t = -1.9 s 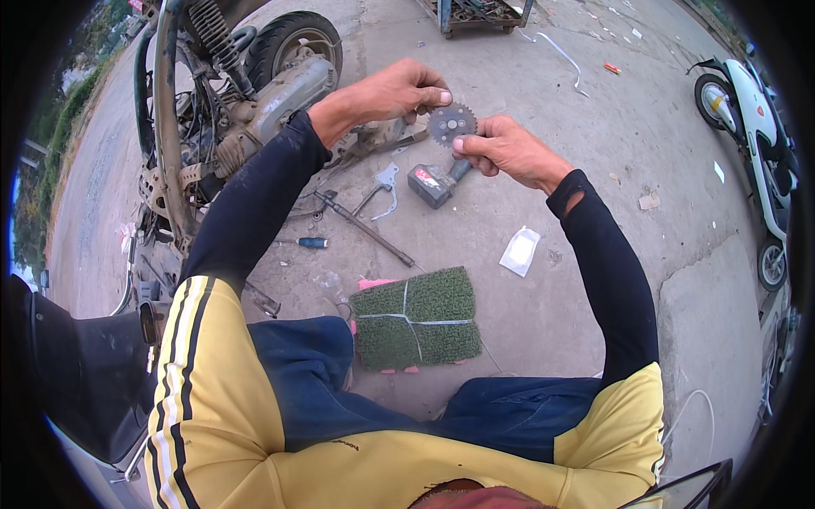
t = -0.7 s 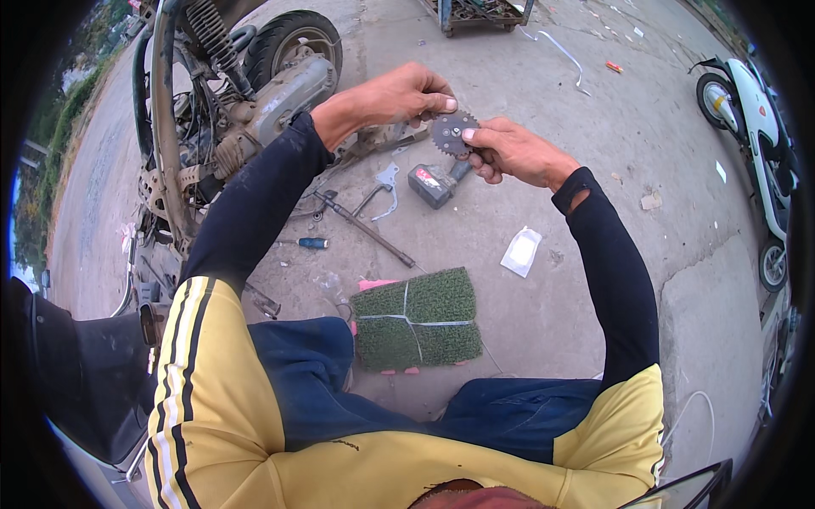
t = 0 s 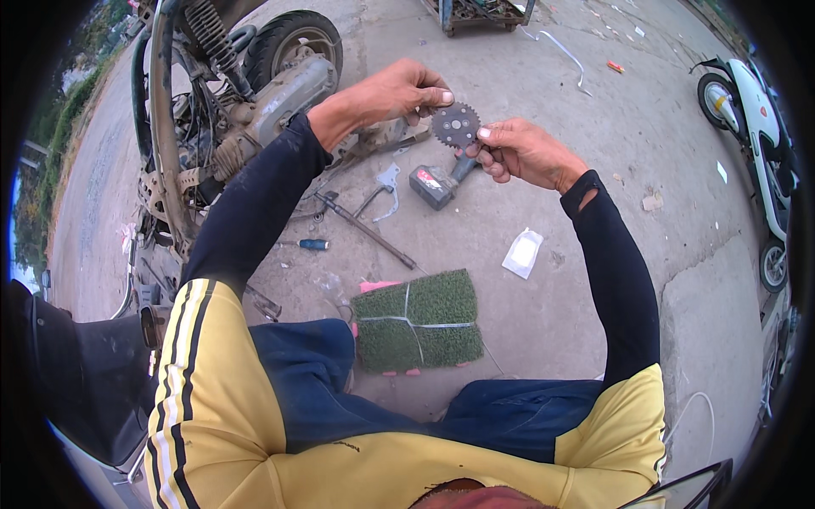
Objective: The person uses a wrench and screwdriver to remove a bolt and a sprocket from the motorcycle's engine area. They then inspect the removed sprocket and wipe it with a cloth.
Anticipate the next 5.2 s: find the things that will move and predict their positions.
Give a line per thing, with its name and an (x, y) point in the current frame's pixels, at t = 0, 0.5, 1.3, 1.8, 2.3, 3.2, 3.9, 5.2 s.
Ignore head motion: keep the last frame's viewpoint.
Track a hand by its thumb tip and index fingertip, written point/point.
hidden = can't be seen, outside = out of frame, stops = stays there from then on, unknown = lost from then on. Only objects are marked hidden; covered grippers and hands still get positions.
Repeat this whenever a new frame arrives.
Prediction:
small metal sprocket: (455, 125) (451, 115) (439, 104) (450, 112) (450, 105) (444, 87) (443, 81) (442, 90)
left hand: (454, 97)/(448, 108) (442, 91)/(438, 104) (418, 99)/(417, 101) (447, 135)/(448, 130) (449, 129)/(451, 123) (423, 80)/(423, 80) (419, 75)/(420, 67) (419, 80)/(422, 74)
right hand: (482, 129)/(473, 153) (476, 121)/(471, 139) (468, 100)/(466, 115) (454, 88)/(456, 83) (449, 78)/(449, 76) (472, 85)/(465, 90) (468, 91)/(468, 78) (464, 96)/(464, 91)

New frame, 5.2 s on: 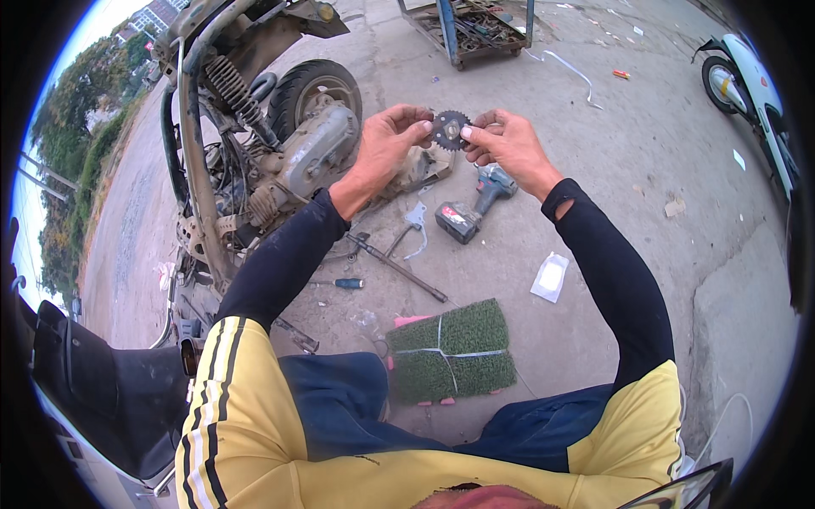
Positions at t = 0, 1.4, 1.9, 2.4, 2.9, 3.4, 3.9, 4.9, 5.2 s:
small metal sprocket: (451, 130) (451, 140) (442, 151) (374, 227) (366, 259) (356, 260) (351, 265) stops
left hand: (428, 123)/(431, 117) (430, 131)/(434, 118) (424, 147)/(424, 143) (363, 220)/(362, 227) (340, 240)/(351, 257) (334, 244)/(344, 260) (339, 250)/(335, 266) (328, 251)/(336, 264) (330, 253)/(336, 260)
right hand: (471, 134)/(472, 129) (475, 139)/(468, 136) (467, 159)/(456, 163) (388, 222)/(393, 228) (378, 252)/(381, 259) (368, 255)/(373, 262) (362, 263)/(368, 267) stops

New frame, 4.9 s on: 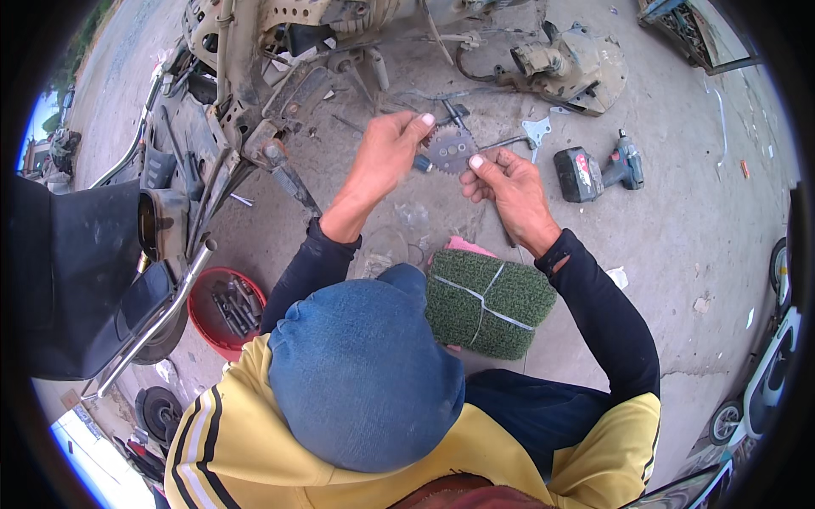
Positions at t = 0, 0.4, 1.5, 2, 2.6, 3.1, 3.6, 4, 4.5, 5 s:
right hand: (476, 159)/(469, 164) (476, 157)/(470, 162) (457, 167)/(468, 168) (470, 162)/(465, 167) stops

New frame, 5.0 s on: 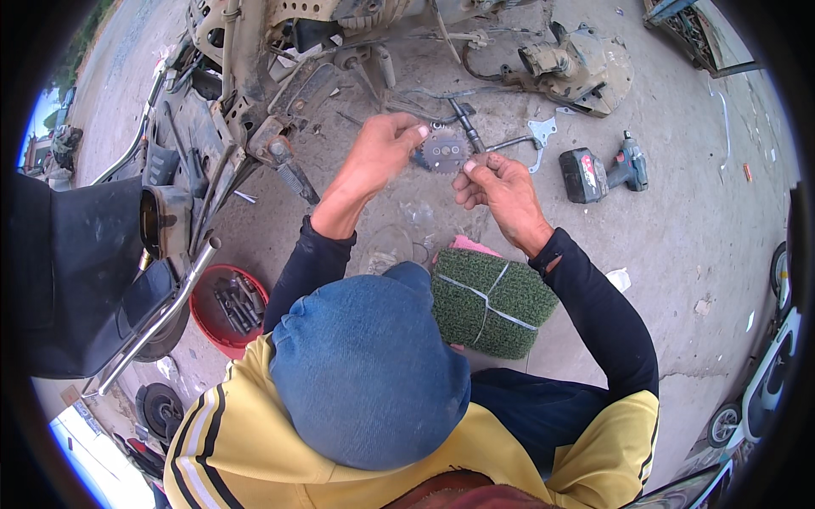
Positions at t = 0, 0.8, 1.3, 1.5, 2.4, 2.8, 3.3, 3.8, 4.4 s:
small metal sprocket: (444, 150) (445, 148) (446, 147) (444, 147) (445, 142) (439, 137) (452, 131) (522, 93) hidden
left hand: (427, 129)/(428, 135) (424, 128)/(427, 136) (422, 128)/(427, 134) (423, 133)/(425, 135) (416, 137)/(416, 133) (406, 129)/(412, 127) (424, 118)/(425, 119) (498, 68)/(490, 71) unknown
right hand: (472, 164)/(462, 171) (473, 161)/(464, 168) (474, 160)/(466, 166) (474, 160)/(467, 168) (474, 147)/(471, 153) (473, 141)/(470, 146) (489, 141)/(485, 148) (571, 113)/(557, 116) (683, 451)/(679, 435)

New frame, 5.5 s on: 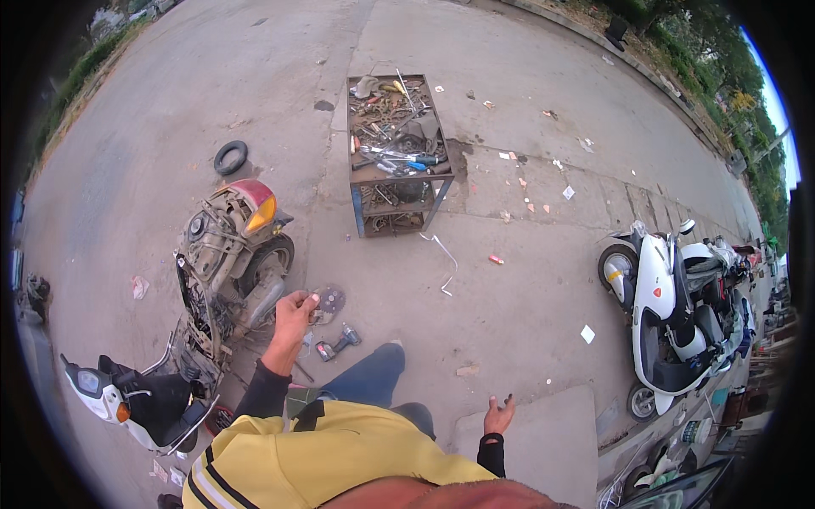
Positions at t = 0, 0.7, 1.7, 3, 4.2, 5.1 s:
small metal sprocket: (329, 300) (342, 240) (376, 110) (388, 92) hidden hidden
dark gray cloth: (419, 131) (419, 131) (390, 87) (405, 108) (401, 79) (394, 91)
left hand: (315, 296)/(318, 301) (328, 245)/(330, 249) (372, 110)/(371, 115) (390, 103)/(382, 106) (400, 91)/(382, 85) (395, 94)/(377, 97)
right hand: (493, 400)/(513, 396) (427, 158)/(446, 146) (399, 99)/(398, 90) (397, 85)/(388, 87) (405, 76)/(394, 75) (400, 84)/(386, 86)

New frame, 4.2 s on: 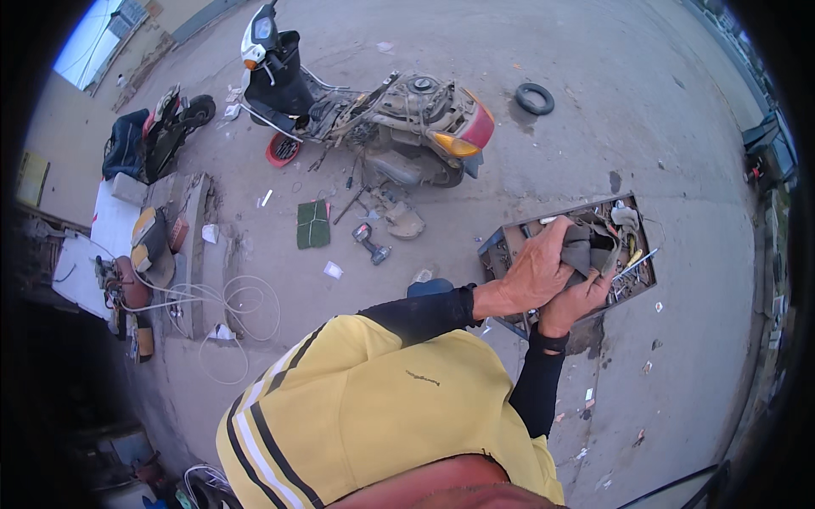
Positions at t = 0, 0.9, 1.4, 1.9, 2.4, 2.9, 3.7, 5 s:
dark gray cloth: (586, 251) (570, 246) (556, 281) (575, 258) (571, 268) (571, 264) (554, 282) (568, 316)
left hand: (570, 253)/(571, 228) (566, 248)/(555, 226) (529, 269)/(524, 262) (561, 269)/(552, 255) (558, 278)/(552, 254) (552, 281)/(547, 260) (540, 268)/(534, 265) (476, 205)/(474, 212)
right hand: (597, 256)/(601, 242) (585, 252)/(584, 235) (606, 268)/(602, 257) (586, 266)/(588, 259) (588, 270)/(591, 260) (594, 264)/(586, 251) (580, 272)/(578, 263) (600, 287)/(599, 291)

